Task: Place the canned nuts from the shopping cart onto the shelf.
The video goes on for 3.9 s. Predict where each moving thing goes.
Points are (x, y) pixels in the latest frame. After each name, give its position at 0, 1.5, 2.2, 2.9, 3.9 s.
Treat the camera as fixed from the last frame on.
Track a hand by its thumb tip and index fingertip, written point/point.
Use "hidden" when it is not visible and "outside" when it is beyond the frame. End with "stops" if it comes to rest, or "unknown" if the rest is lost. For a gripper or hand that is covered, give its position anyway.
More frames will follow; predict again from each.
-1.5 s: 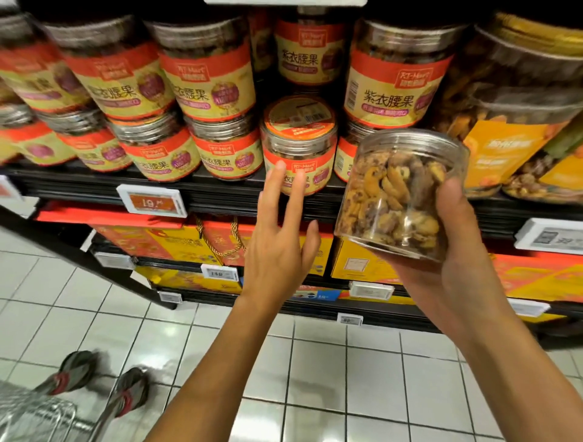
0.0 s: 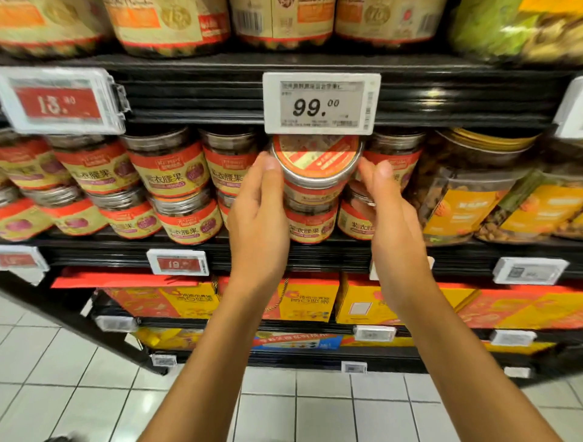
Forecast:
small clear can of cashews: (314, 170) (310, 186) stops
jar of coated peanuts: (50, 23) (50, 23) (50, 23) (50, 23) outside
left hand: (268, 159)/(285, 147) outside outside outside outside
right hand: (377, 166)/(342, 151) outside outside outside (218, 4)/outside

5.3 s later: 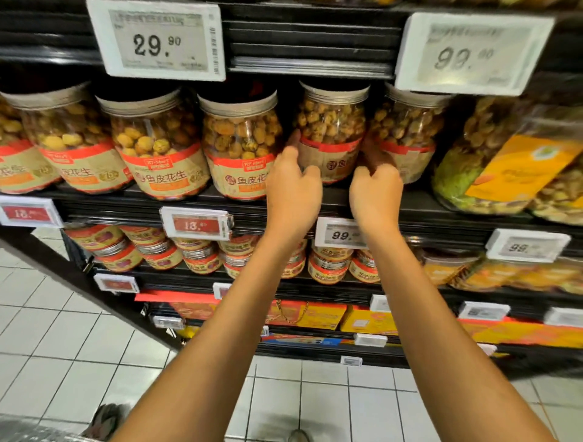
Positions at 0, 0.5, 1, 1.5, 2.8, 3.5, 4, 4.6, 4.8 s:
jar of coated peanuts: (331, 132) (327, 144) (327, 149) (334, 152) stops
jar of coated peanuts: (407, 132) (407, 132) (407, 132) (407, 132) (409, 158) (418, 162) (417, 163) (439, 162) (439, 162)
left hand: (307, 171)/(304, 146) (291, 195)/(283, 158) (289, 201)/(289, 163) (343, 217)/(349, 181) (407, 199)/(370, 154) (392, 197)/(372, 147) (383, 209)/(371, 162) (354, 246)/(355, 207) (259, 391)/(266, 357)
right hand: (362, 170)/(348, 168) (383, 182)/(368, 171) (371, 181)/(366, 148) (435, 190)/(429, 160) (458, 136)/(437, 85) (462, 200)/(453, 168) (450, 191)/(447, 161) (459, 193)/(442, 175) (361, 275)/(335, 273)

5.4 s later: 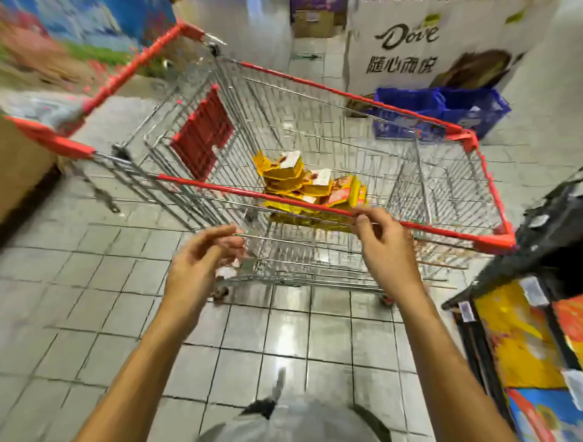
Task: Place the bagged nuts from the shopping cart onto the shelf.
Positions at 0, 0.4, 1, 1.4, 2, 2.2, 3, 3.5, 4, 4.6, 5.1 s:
metal shopping cart with red trim: (301, 182) (301, 182) (283, 166) (280, 180) (218, 213) (191, 225) (138, 321) outside outside outside outside
left hand: (209, 246)/(222, 233) (40, 102)/(57, 92) (121, 78)/(125, 73) (103, 97)/(118, 90) outside/(7, 121) outside outside outside outside unknown
right hand: (341, 215)/(328, 211) (110, 105)/(115, 118) (84, 91)/(106, 88) (82, 111)/(98, 114) outside outside outside outside outside unknown

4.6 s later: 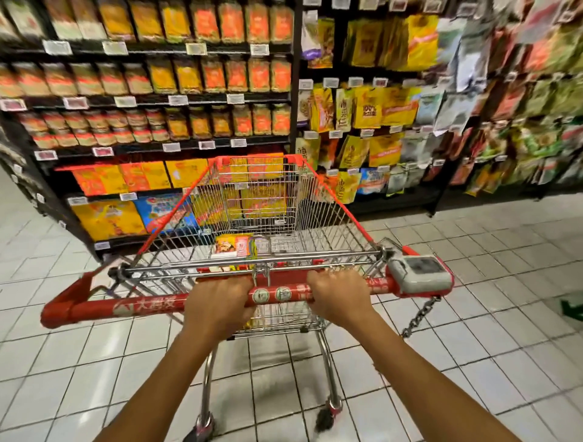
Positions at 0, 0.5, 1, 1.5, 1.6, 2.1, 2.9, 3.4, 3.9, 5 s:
metal shopping cart with red trim: (260, 242) (283, 227) (283, 225) (271, 221) (271, 221) (270, 255) stops
yellow bag of macadamia nuts: hidden hidden hidden hidden hidden hidden (233, 286) (233, 286) (233, 286) (274, 276)
yellow bag of macadamia nuts: hidden hidden hidden hidden hidden hidden hidden hidden (265, 232) (237, 287)
left hand: (253, 310)/(244, 297) (319, 282)/(319, 264) (330, 263)/(326, 258) (308, 258)/(297, 249) (308, 263)/(295, 242) (504, 279)/(511, 278) (403, 194)/(405, 193) (328, 161)/(331, 154) (275, 241)/(278, 236) (283, 269)/(278, 267)
right hand: (312, 283)/(316, 277) (382, 265)/(387, 252) (385, 254)/(391, 243) (349, 242)/(351, 232) (348, 247)/(349, 233) (536, 280)/(528, 284) (419, 181)/(416, 187) (319, 130)/(318, 138) (245, 215)/(248, 221) (245, 285)/(220, 280)

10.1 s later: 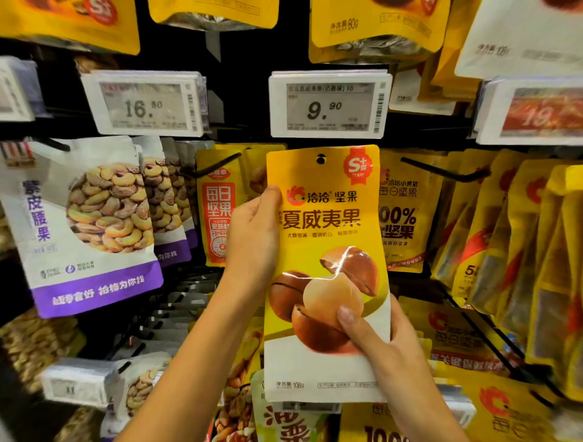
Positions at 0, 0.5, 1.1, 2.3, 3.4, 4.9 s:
left hand: (271, 185)/(309, 211) (282, 179)/(305, 218) (272, 178)/(299, 217) unknown
right hand: (347, 326)/(348, 280) (348, 325)/(347, 285) (345, 322)/(344, 281) outside unknown

